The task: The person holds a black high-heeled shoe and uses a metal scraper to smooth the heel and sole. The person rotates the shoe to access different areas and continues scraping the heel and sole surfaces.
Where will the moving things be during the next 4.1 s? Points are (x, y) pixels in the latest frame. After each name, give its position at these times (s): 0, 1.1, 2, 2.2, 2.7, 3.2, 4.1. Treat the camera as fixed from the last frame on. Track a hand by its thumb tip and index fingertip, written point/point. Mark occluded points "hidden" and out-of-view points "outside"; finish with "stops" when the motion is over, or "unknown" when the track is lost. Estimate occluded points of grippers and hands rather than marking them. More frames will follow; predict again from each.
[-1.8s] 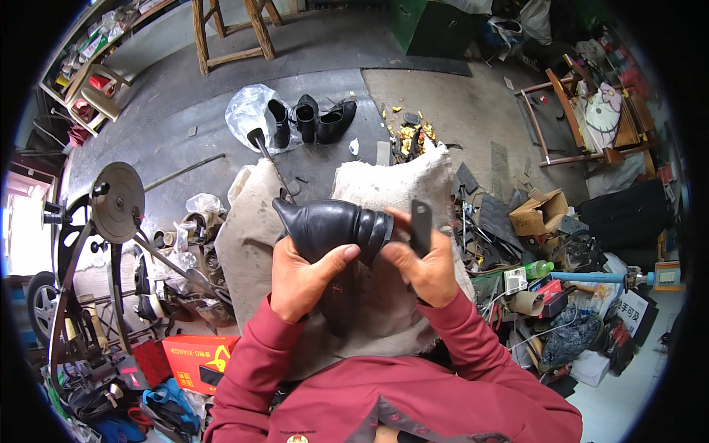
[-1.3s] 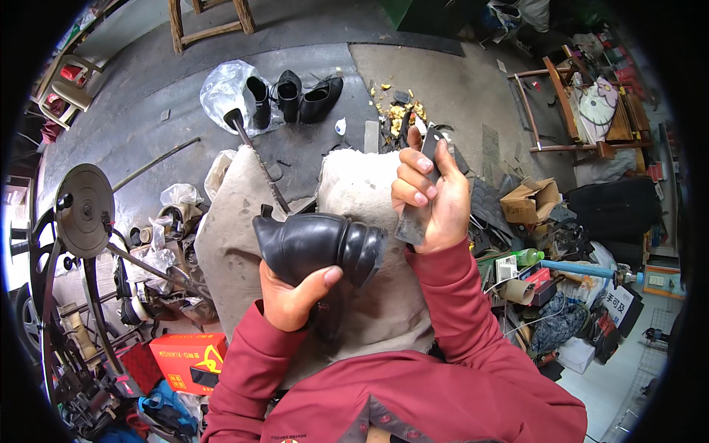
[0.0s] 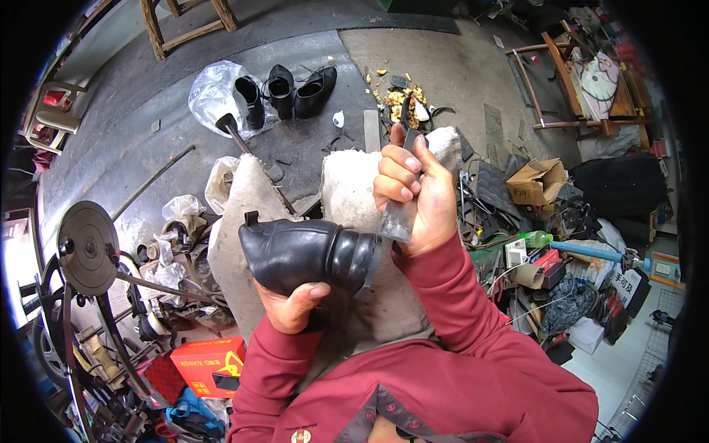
black high-heeled ankle boot: (308, 255) (319, 250) (326, 243) (327, 243) (328, 242) (330, 241) (334, 234)
flat metal scraper blade: (403, 193) (408, 201) (415, 205) (419, 206) (425, 211) (428, 213) (434, 215)
left hand: (324, 284)/(305, 237) (341, 266)/(330, 230) (346, 260)/(340, 232) (348, 260)/(342, 231) (349, 258)/(348, 234) (356, 253)/(353, 233) (361, 249)/(356, 231)
right hand: (420, 134)/(398, 124) (423, 146)/(408, 139) (435, 149)/(422, 144) (438, 151)/(427, 148) (448, 151)/(440, 154) (462, 154)/(449, 155) (482, 161)/(457, 164)

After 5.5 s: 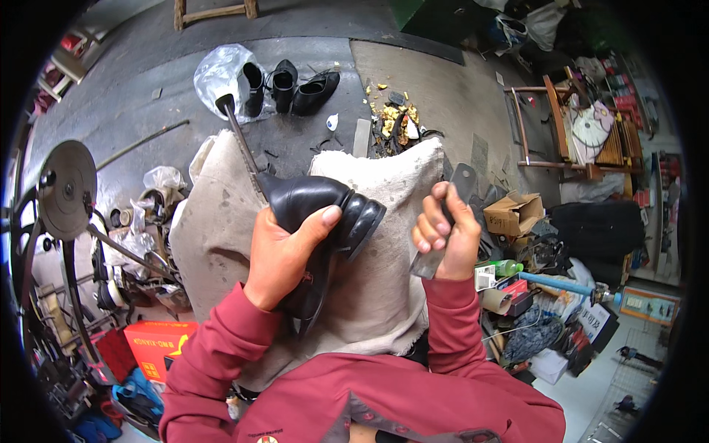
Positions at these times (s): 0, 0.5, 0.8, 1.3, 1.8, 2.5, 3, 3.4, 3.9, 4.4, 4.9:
black high-heeled ankle boot: (317, 216) (298, 203) (295, 196) (296, 193) (296, 196) (297, 195) (299, 192) (300, 191) (303, 192) (304, 187) (306, 186)
flat metal scraper blade: (444, 221) (416, 172) (397, 160) (394, 161) (399, 167) (397, 172) (386, 183) (385, 188) (378, 194) (381, 193) (389, 197)
left hand: (335, 209)/(340, 201) (321, 195)/(324, 190) (317, 189)/(321, 188) (316, 187)/(321, 188) (318, 190)/(324, 191) (319, 190)/(324, 192) (322, 191)/(324, 194) (320, 189)/(325, 194) (322, 187)/(329, 186) (321, 186)/(330, 184) (329, 183)/(334, 183)
right hand: (459, 186)/(442, 188) (448, 128)/(428, 119) (427, 114)/(405, 105) (423, 116)/(401, 109) (433, 119)/(412, 120) (438, 125)/(414, 132) (436, 138)/(405, 146) (426, 152)/(394, 161) (412, 160)/(381, 174) (412, 156)/(382, 172) (456, 133)/(418, 133)

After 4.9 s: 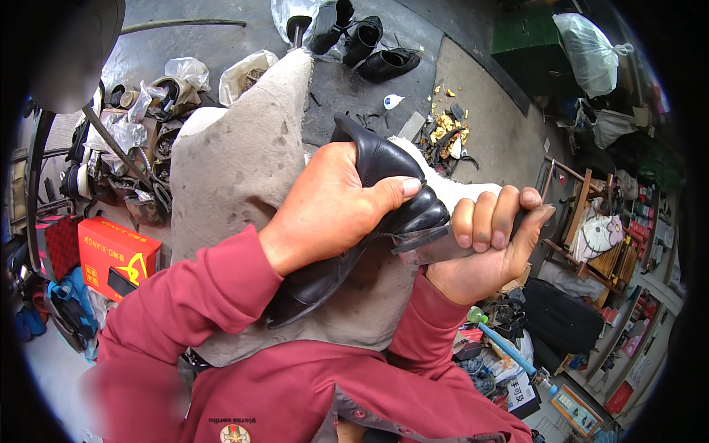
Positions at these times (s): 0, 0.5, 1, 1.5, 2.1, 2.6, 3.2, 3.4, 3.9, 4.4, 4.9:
black high-heeled ankle boot: (385, 173) (385, 173) (368, 213) (364, 212) (382, 220) (377, 268) (335, 364) (339, 374) (342, 372) (342, 363) (369, 303)
flat metal scraper blade: (465, 235) (466, 233) (462, 254) (478, 271) (451, 249) (473, 294) (469, 362) (463, 370) (451, 364) (438, 354) (447, 337)
left hand: (417, 187)/(416, 187) (413, 185)/(414, 189) (408, 176)/(413, 180) (412, 179)/(411, 182) (410, 205)/(417, 197) (381, 262)/(398, 225) (353, 350)/(386, 316) (352, 357)/(387, 320) (347, 373)/(390, 331) (344, 384)/(388, 333) (229, 358)/(288, 258)
right hand: (555, 217)/(534, 200) (553, 222)/(527, 212) (538, 231)/(511, 231) (530, 236)/(506, 237) (400, 256)/(454, 203) (500, 258)/(462, 248) (511, 357)/(441, 311) (491, 378)/(427, 321) (486, 350)/(423, 326) (435, 364)/(408, 310) (418, 355)/(425, 297)

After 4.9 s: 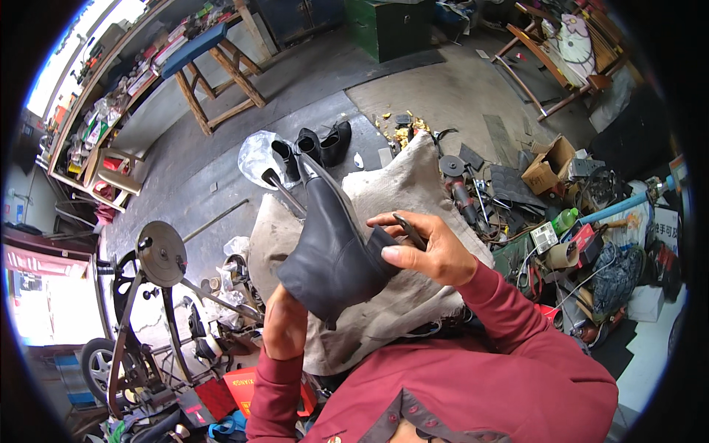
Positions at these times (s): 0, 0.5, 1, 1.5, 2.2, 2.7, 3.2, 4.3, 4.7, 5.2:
black high-heeled ankle boot: (332, 249) (341, 253) (343, 234) (344, 240) (322, 225) (336, 265) (349, 274) (336, 263) (328, 220) (337, 223)
flat metal scraper blade: (413, 235) (421, 243) (424, 227) (420, 231) (451, 198) (408, 177) (394, 171) (382, 161) (379, 153) (379, 151)
left hand: (278, 307)/(305, 265) (322, 260)/(328, 241) (309, 233)/(319, 218) (332, 254)/(336, 229) (356, 245)/(339, 229) (353, 232)/(346, 225) (341, 221)/(347, 223) (340, 243)/(343, 225) (341, 231)/(331, 197) (347, 235)/(334, 200)
right hand: (388, 257)/(372, 227) (396, 241)/(375, 228) (403, 212)/(384, 207) (393, 227)/(382, 215) (451, 159)/(429, 157) (414, 142)/(393, 134) (404, 129)/(380, 123) (379, 131)/(365, 121) (374, 128)/(361, 118) (369, 126)/(355, 121)

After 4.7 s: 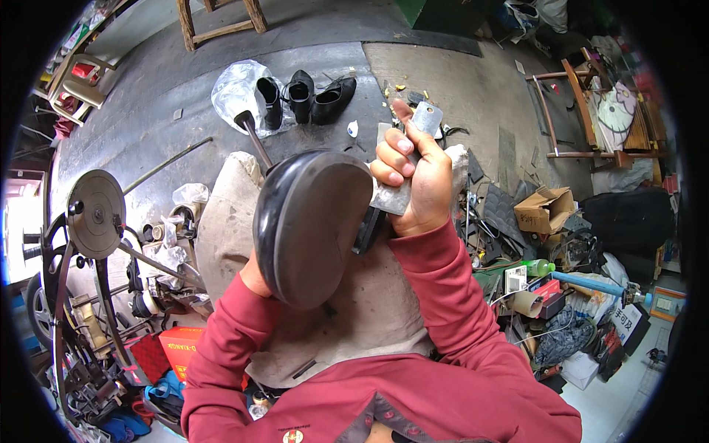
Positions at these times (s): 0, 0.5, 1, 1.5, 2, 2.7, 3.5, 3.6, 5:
black high-heeled ankle boot: (312, 227) (322, 232) (320, 234) (315, 202) (307, 170) (318, 174) (323, 169) (324, 169) (340, 161)
flat metal scraper blade: (407, 159) (407, 157) (407, 154) (415, 118) (396, 103) (410, 123) (419, 141) (419, 140) (439, 118)
left hand: (325, 242)/(325, 199) (330, 247)/(328, 203) (332, 244)/(328, 200) (328, 237)/(323, 197) (331, 231)/(331, 206) (331, 231)/(335, 206) (339, 219)/(337, 190) (340, 220)/(337, 189) (347, 226)/(342, 188)
right hand: (414, 125)/(400, 103) (408, 118)/(390, 103) (412, 115)/(391, 99) (416, 86)/(383, 77) (402, 70)/(369, 74) (418, 84)/(389, 88) (422, 107)/(394, 107) (421, 106)/(395, 107) (427, 99)/(397, 99)

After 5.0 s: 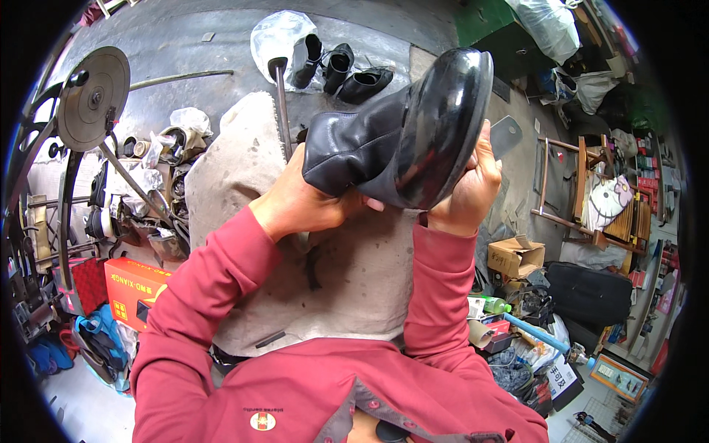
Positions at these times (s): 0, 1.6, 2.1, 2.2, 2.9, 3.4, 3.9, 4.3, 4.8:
black high-heeled ankle boot: (399, 138) (391, 126) (385, 125) (382, 121) (370, 113) (366, 109) (371, 112) (363, 116) (328, 126)
flat metal scraper blade: (496, 142) (486, 156) (477, 154) (464, 169) (477, 196) (442, 167) (442, 179) (491, 213) (477, 198)
left hand: (378, 203)/(391, 163) (380, 202)/(397, 150) (383, 200)/(397, 150) (381, 197)/(393, 150) (383, 183)/(384, 144) (382, 169)/(375, 137) (385, 174)/(382, 140) (380, 167)/(375, 121) (321, 114)/(338, 110)
right hand: (493, 122)/(468, 109) (497, 125)/(474, 113) (491, 122)/(466, 112) (487, 133)/(461, 121) (512, 166)/(492, 157) (408, 173)/(414, 155) (413, 170)/(418, 169) (454, 195)/(458, 198) (441, 195)/(442, 176)

